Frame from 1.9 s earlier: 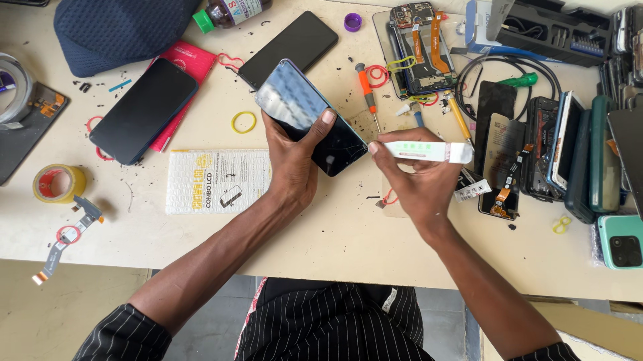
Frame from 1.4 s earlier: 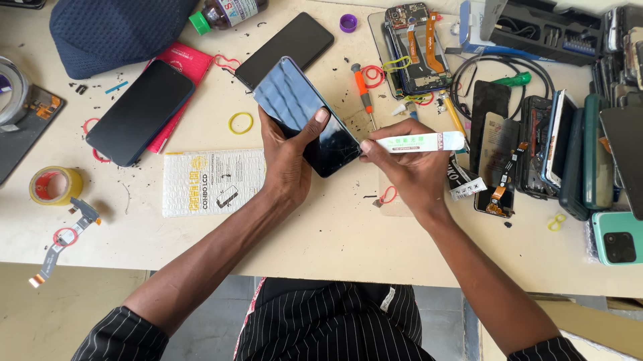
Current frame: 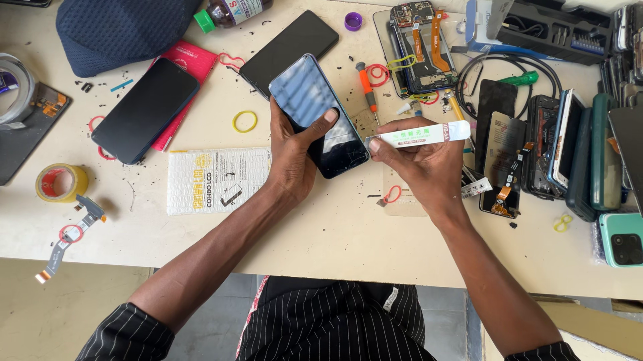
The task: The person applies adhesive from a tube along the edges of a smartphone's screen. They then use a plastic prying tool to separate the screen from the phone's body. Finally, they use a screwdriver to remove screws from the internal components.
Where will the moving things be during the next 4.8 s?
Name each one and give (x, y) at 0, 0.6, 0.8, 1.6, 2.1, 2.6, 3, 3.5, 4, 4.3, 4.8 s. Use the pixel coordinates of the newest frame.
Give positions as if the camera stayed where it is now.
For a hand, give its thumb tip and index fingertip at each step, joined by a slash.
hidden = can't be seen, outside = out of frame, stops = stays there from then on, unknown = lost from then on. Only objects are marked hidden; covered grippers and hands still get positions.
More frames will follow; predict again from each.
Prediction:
smartphone with cracked screen and blue edges: (318, 116) (320, 118) (320, 119) (333, 123) (325, 122) (329, 122) (325, 118) (312, 112) (311, 113) (316, 115) (311, 112)
flat metal pry tool with white and green label: (420, 135) (394, 149) (390, 142) (401, 136) (394, 138) (401, 138) (406, 132) (403, 136) (423, 115) (427, 129) (419, 150)
left hand: (336, 116)/(298, 78) (346, 133)/(293, 82) (345, 130)/(291, 86) (349, 136)/(313, 88) (343, 135)/(307, 89) (344, 136)/(308, 88) (340, 133)/(301, 87) (326, 108)/(302, 91) (326, 110)/(313, 99) (328, 115)/(312, 92) (325, 114)/(307, 94)
right hand: (375, 146)/(383, 132) (367, 140)/(374, 136) (365, 143)/(373, 134) (369, 162)/(368, 148) (375, 158)/(366, 149) (369, 160)/(366, 149) (378, 150)/(372, 144) (375, 146)/(377, 136) (423, 110)/(401, 126) (390, 132)/(389, 123) (372, 151)/(379, 141)

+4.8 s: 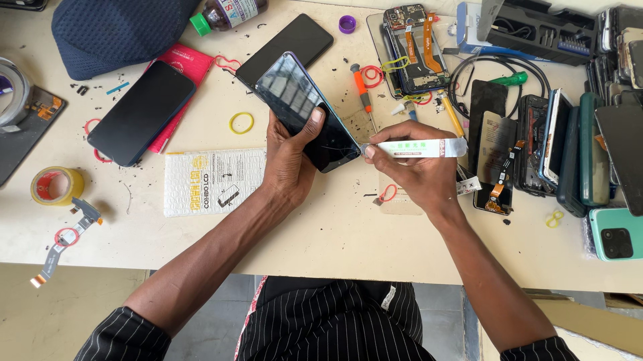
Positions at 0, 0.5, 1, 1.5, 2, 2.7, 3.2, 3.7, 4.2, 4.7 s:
smartphone with cracked screen and blue edges: (308, 112) (303, 114) (308, 117) (320, 123) (327, 143) (338, 154) (348, 166) (357, 177) (360, 179) (351, 177)
flat metal pry tool with white and green label: (415, 149) (387, 175) (417, 199) (409, 163) (393, 183) (406, 168) (407, 172) (410, 170) (435, 125) (442, 119)
left hand: (322, 114)/(305, 95) (282, 95)/(309, 94) (283, 92)/(308, 93) (304, 103)/(321, 102) (338, 126)/(336, 123) (353, 138)/(353, 128) (366, 155)/(362, 138) (379, 178)/(373, 151) (386, 178)/(377, 158) (373, 152)/(372, 142)
right hand: (369, 151)/(376, 140) (362, 146)/(365, 142) (383, 158)/(388, 159) (367, 145)/(374, 138) (366, 147)/(367, 150) (373, 145)/(379, 142) (375, 143)/(379, 142) (380, 145)/(385, 144) (392, 129)/(405, 124) (396, 134)/(402, 124)

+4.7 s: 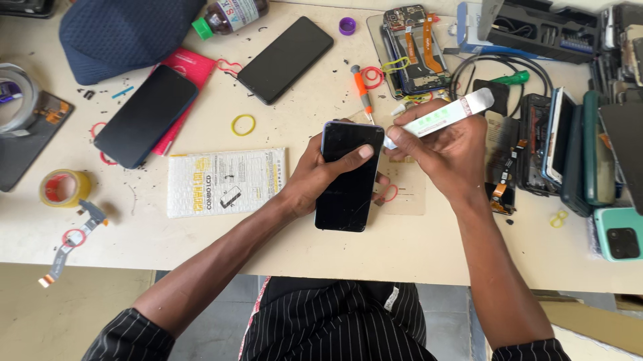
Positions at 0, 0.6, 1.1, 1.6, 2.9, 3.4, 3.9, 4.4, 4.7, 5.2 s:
smartphone with cracked screen and blue edges: (349, 175) (338, 177) (338, 177) (336, 185) (341, 187) (339, 189) (340, 194) (340, 187) (337, 172) (330, 133)
flat metal pry tool with white and green label: (439, 117) (440, 124) (433, 116) (428, 113) (423, 110) (408, 126) (396, 107) (400, 84) (390, 107) (381, 103)
left hand: (371, 150)/(370, 141) (363, 150)/(356, 142) (364, 155)/(360, 144) (373, 173)/(361, 161) (373, 178)/(366, 160) (376, 184)/(373, 160) (378, 189)/(375, 167) (373, 168)/(364, 151) (355, 135)/(351, 132) (303, 101)/(319, 83)
right hand: (393, 133)/(399, 122) (400, 128)/(400, 112) (393, 130)/(396, 116) (389, 142)/(394, 120) (384, 139)/(388, 122) (365, 138)/(371, 130) (359, 134)/(362, 126) (386, 125)/(388, 116) (391, 133)/(400, 125) (367, 169)/(359, 130)

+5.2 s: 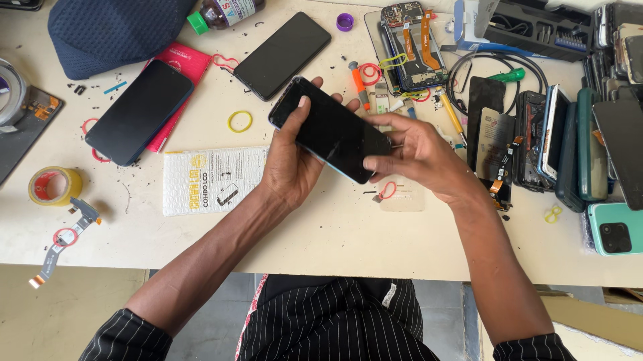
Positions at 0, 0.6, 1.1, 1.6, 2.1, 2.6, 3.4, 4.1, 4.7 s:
smartphone with cracked screen and blue edges: (331, 129) (368, 137) (370, 145) (372, 174) (372, 176) (347, 142) (336, 136) (344, 133) (351, 134)
left hand: (304, 97)/(320, 80) (325, 121)/(332, 118) (328, 132)/(331, 126) (381, 177)/(406, 173) (397, 197)/(382, 148) (355, 153)/(374, 137) (311, 106)/(361, 122) (302, 112)/(342, 114) (309, 115)/(317, 99)
right hand: (367, 165)/(359, 127) (416, 108)/(403, 115) (414, 109)/(398, 113) (401, 120)/(378, 119) (399, 117)/(374, 119) (401, 101)/(383, 90) (323, 178)/(349, 120) (376, 150)/(363, 118) (369, 143)/(365, 124)

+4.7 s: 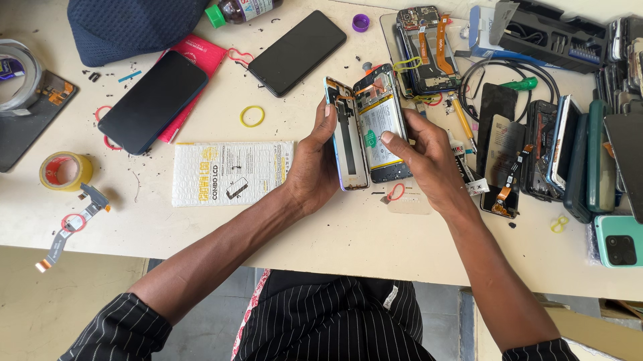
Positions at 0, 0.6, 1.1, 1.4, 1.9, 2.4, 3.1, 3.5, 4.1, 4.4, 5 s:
smartphone with cracked screen and blue edges: (366, 127) (354, 137) (362, 145) (359, 144) (362, 142) (362, 141) (365, 143) (364, 144) (330, 130) (336, 136) (350, 155)
orange and grey screwdriver: (379, 76) (379, 76) (379, 76) (379, 76) (379, 76) (379, 76) (379, 76) (379, 76) (379, 76) (379, 76) (402, 102)
white Combo LCD packet: (233, 173) (233, 173) (233, 173) (233, 173) (233, 173) (233, 173) (233, 173) (233, 173) (228, 176) (227, 170) (232, 160)
left hand: (326, 105)/(333, 92) (328, 113)/(338, 90) (357, 125)/(338, 98) (375, 148)/(335, 92) (359, 138)/(339, 94) (330, 125)/(359, 124) (331, 129)/(357, 130) (345, 134)/(340, 123) (315, 114)/(318, 100) (326, 126)/(329, 92) (338, 147)/(346, 95)
right hand: (384, 138)/(380, 119) (342, 169)/(361, 115) (384, 144)/(383, 109) (379, 151)/(377, 103) (380, 159)/(376, 105) (395, 154)/(390, 106) (398, 146)/(394, 106) (398, 143)/(393, 109) (413, 124)/(416, 108) (394, 126)/(390, 100) (402, 118)/(403, 88)

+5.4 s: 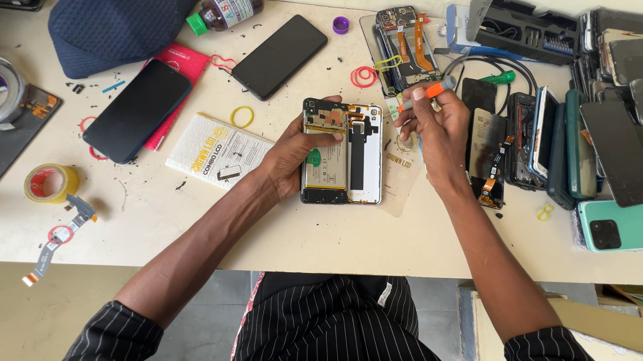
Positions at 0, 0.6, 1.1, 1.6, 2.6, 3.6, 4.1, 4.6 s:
orange and grey screwdriver: (424, 94) (401, 98) (396, 99) (391, 101) (386, 93) (387, 97) (379, 95) (381, 96)
right hand: (418, 91)/(408, 97) (395, 105)/(418, 76) (388, 104)/(413, 75) (381, 108)/(406, 79) (379, 99)/(388, 65) (377, 103)/(390, 77) (369, 111)/(381, 83) (383, 105)/(385, 80)

